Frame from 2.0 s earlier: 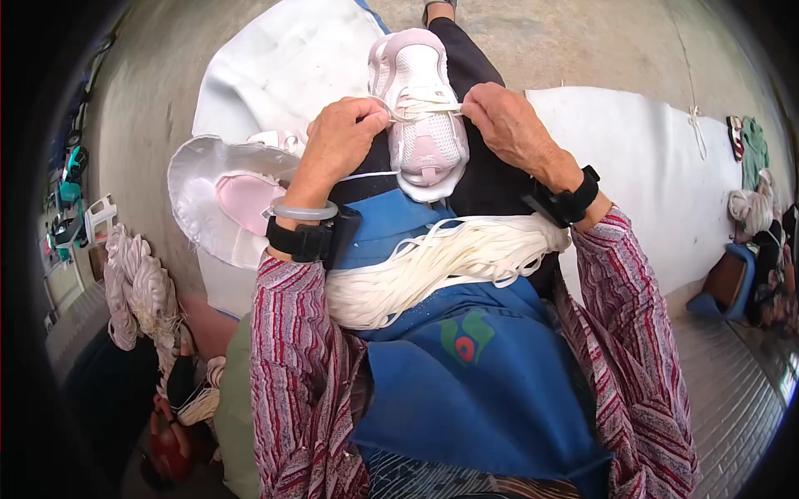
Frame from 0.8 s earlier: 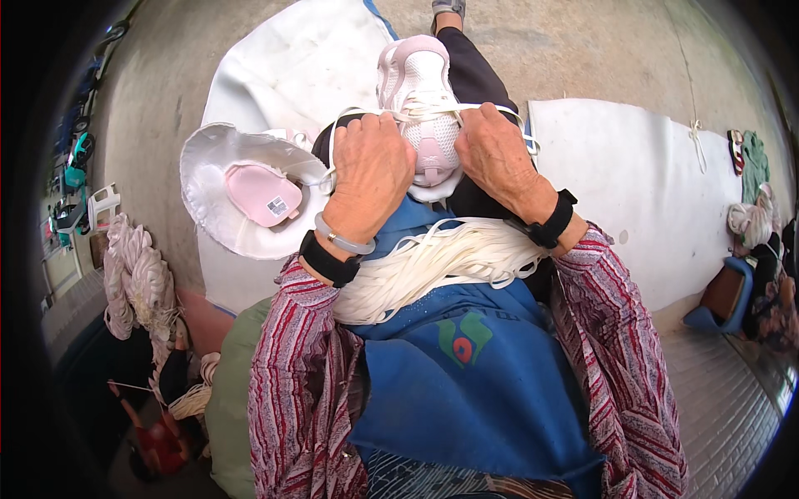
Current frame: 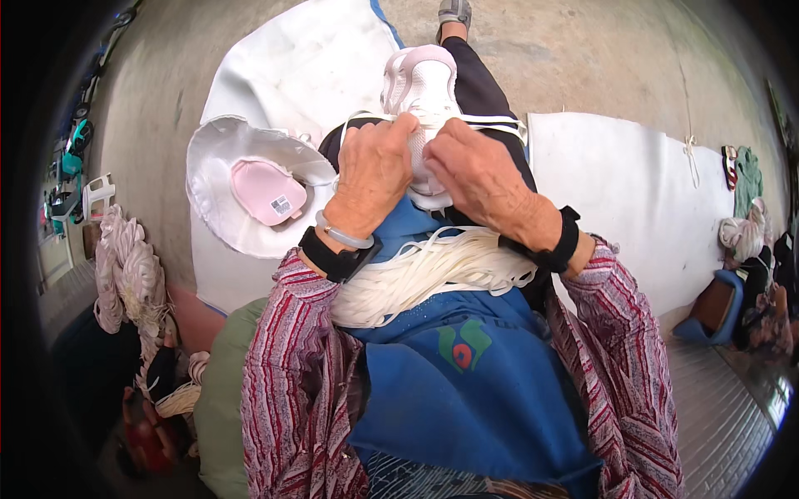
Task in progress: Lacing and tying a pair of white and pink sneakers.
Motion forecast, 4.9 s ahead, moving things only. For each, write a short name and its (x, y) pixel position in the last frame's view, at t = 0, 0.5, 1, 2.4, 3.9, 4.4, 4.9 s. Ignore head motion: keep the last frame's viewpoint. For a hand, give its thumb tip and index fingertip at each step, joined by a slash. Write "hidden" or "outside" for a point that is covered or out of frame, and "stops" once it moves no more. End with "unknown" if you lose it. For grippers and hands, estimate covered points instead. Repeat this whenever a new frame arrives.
white and pink sneaker: (426, 122) (437, 120) (434, 121) (431, 122) (433, 121) (442, 125) (431, 123)
left hand: (403, 140)/(406, 126) (414, 132)/(415, 126) (413, 134)/(416, 127) (420, 146)/(416, 134) (368, 136)/(377, 134) (416, 161)/(413, 172) (411, 234)/(405, 232)
right hand: (440, 170)/(437, 160) (423, 210)/(424, 210) (464, 167)/(461, 161) (455, 141)/(451, 141) (401, 166)/(411, 163) (295, 366)/(304, 350) (430, 158)/(423, 145)

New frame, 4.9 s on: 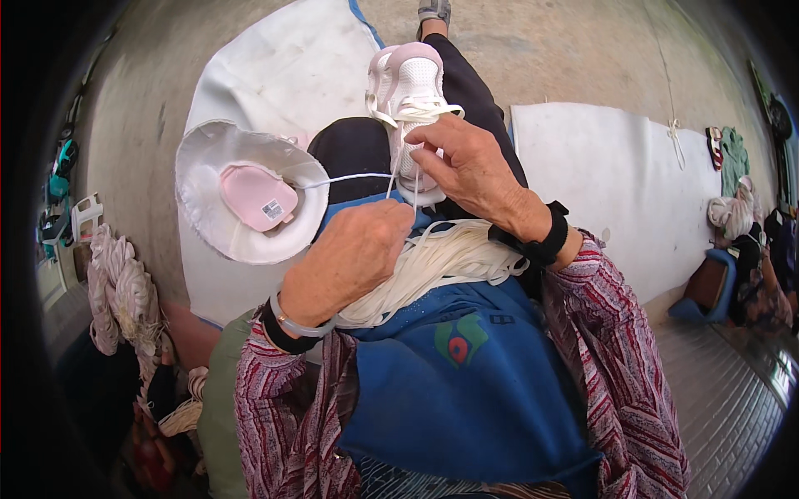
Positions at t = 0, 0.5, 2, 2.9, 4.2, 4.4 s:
white shoelace: (413, 116) (419, 114) (421, 132) (419, 117) stops
left hand: (404, 230)/(399, 229) (406, 227)/(396, 224) (125, 289)/(141, 296) (395, 119)/(387, 118) (414, 173)/(431, 167) (421, 173)/(428, 178)
right hand: (419, 154)/(411, 141) (421, 151)/(433, 163) (547, 110)/(536, 115) (445, 124)/(448, 115) (431, 178)/(427, 173) (441, 172)/(434, 165)

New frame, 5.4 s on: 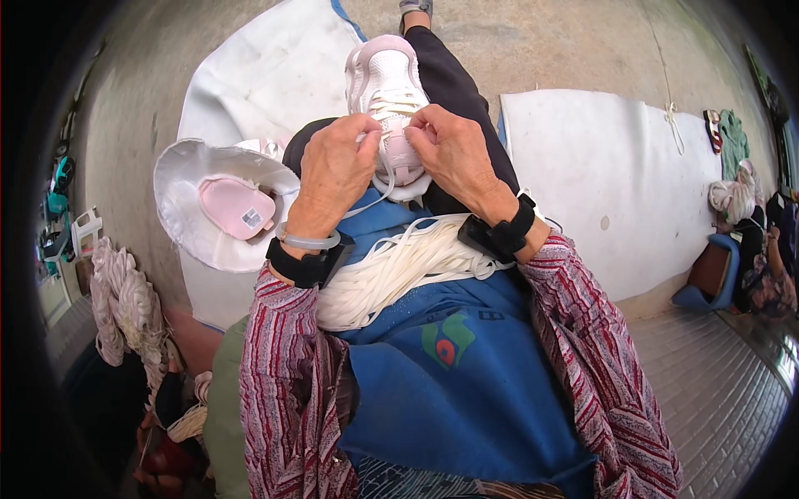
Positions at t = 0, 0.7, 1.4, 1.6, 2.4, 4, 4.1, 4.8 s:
white shoelace: (393, 110) (392, 107) (394, 110) (394, 110) (393, 121) (380, 108) (379, 107) (386, 131)
left hand: (377, 132)/(373, 131) (376, 129)/(368, 128) (381, 128)/(378, 124) (381, 125)/(376, 120) (364, 150)/(354, 144) (374, 141)/(364, 138) stops
right hand: (413, 129)/(419, 126) (410, 131)/(410, 130) (412, 130)/(413, 125) (411, 131)/(411, 120) (446, 86)/(438, 92) (385, 132)/(392, 126) (388, 133)/(396, 128) (388, 139)/(399, 140)

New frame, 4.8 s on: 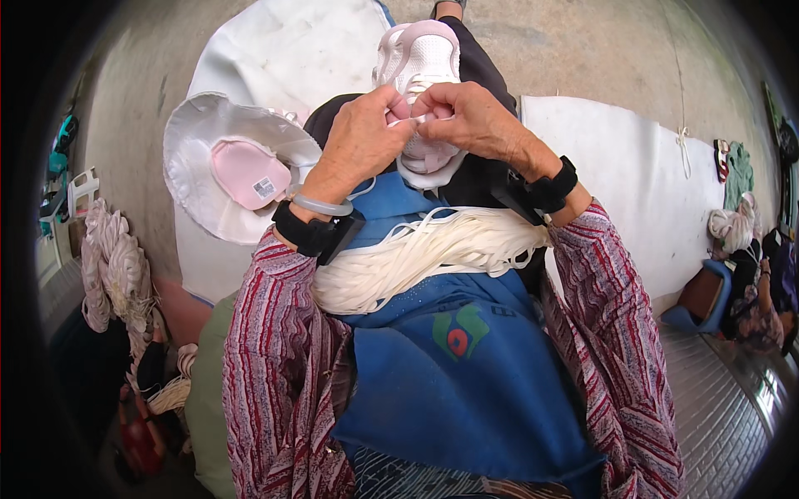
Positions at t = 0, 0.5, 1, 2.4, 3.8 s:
white shoelace: (418, 115) (424, 110) (424, 102) (433, 97) (433, 104)
left hand: (410, 122)/(397, 118) (412, 120)/(399, 116) (407, 121)/(398, 114) (414, 103)/(414, 102) (408, 121)/(400, 111)
right hand: (421, 123)/(429, 126) (430, 127)/(430, 110) (439, 136)/(446, 129) (460, 108)/(458, 102) (550, 141)/(549, 130)

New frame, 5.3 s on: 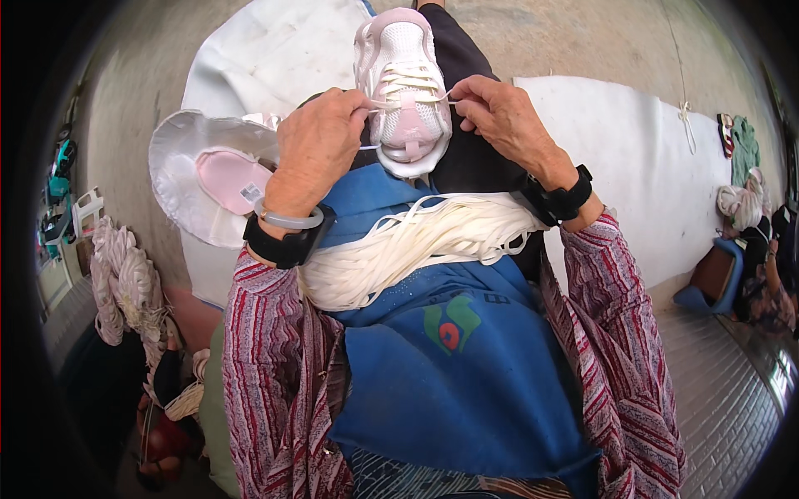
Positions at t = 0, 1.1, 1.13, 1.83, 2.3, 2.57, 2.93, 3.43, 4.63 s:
left hand: (364, 109)/(361, 106) (363, 105)/(363, 106) (363, 105)/(363, 106) (371, 105)/(367, 109) (371, 112)/(364, 104) (385, 127)/(373, 100) (370, 115)/(371, 94) (377, 113)/(386, 102) (377, 112)/(374, 99)
right hand: (462, 102)/(457, 100) (454, 99)/(458, 95) (454, 98)/(458, 94) (452, 98)/(459, 100) (442, 114)/(459, 96) (442, 122)/(457, 109) (453, 104)/(457, 90) (441, 111)/(445, 106) (388, 115)/(397, 111)

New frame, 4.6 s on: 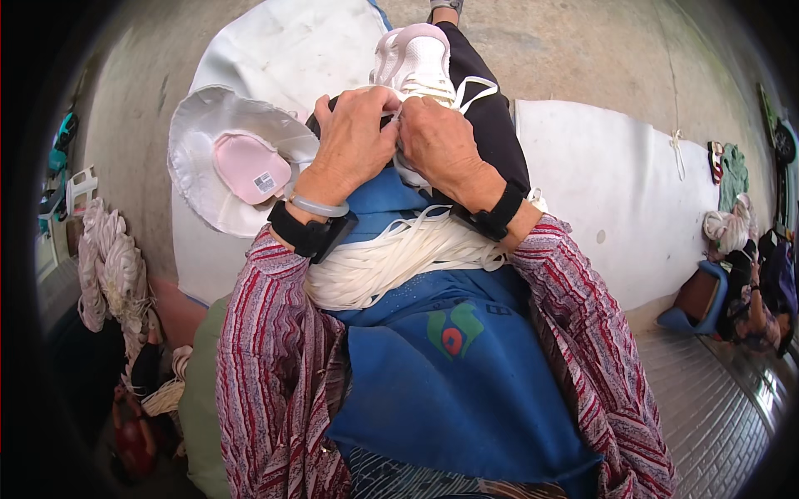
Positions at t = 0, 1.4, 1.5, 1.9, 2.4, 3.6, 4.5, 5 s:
white and pink sneaker: (421, 92) (422, 100) (423, 103) (425, 112) (428, 104) stops
white shoelace: (426, 92) (430, 116) (425, 115) (426, 121) (426, 111) stops
left hand: (395, 119)/(393, 106) (417, 126)/(420, 148) (417, 128)/(419, 147) (353, 137)/(352, 152) (306, 84)/(306, 116) (371, 135)/(364, 134) (366, 130)/(366, 125) (366, 129)/(365, 123)
right hand: (405, 123)/(413, 121) (484, 150)/(480, 167) (501, 150)/(502, 166) (546, 121)/(542, 141) (478, 173)/(490, 178) (487, 131)/(481, 125) (474, 125)/(473, 122) (471, 121)/(475, 126)

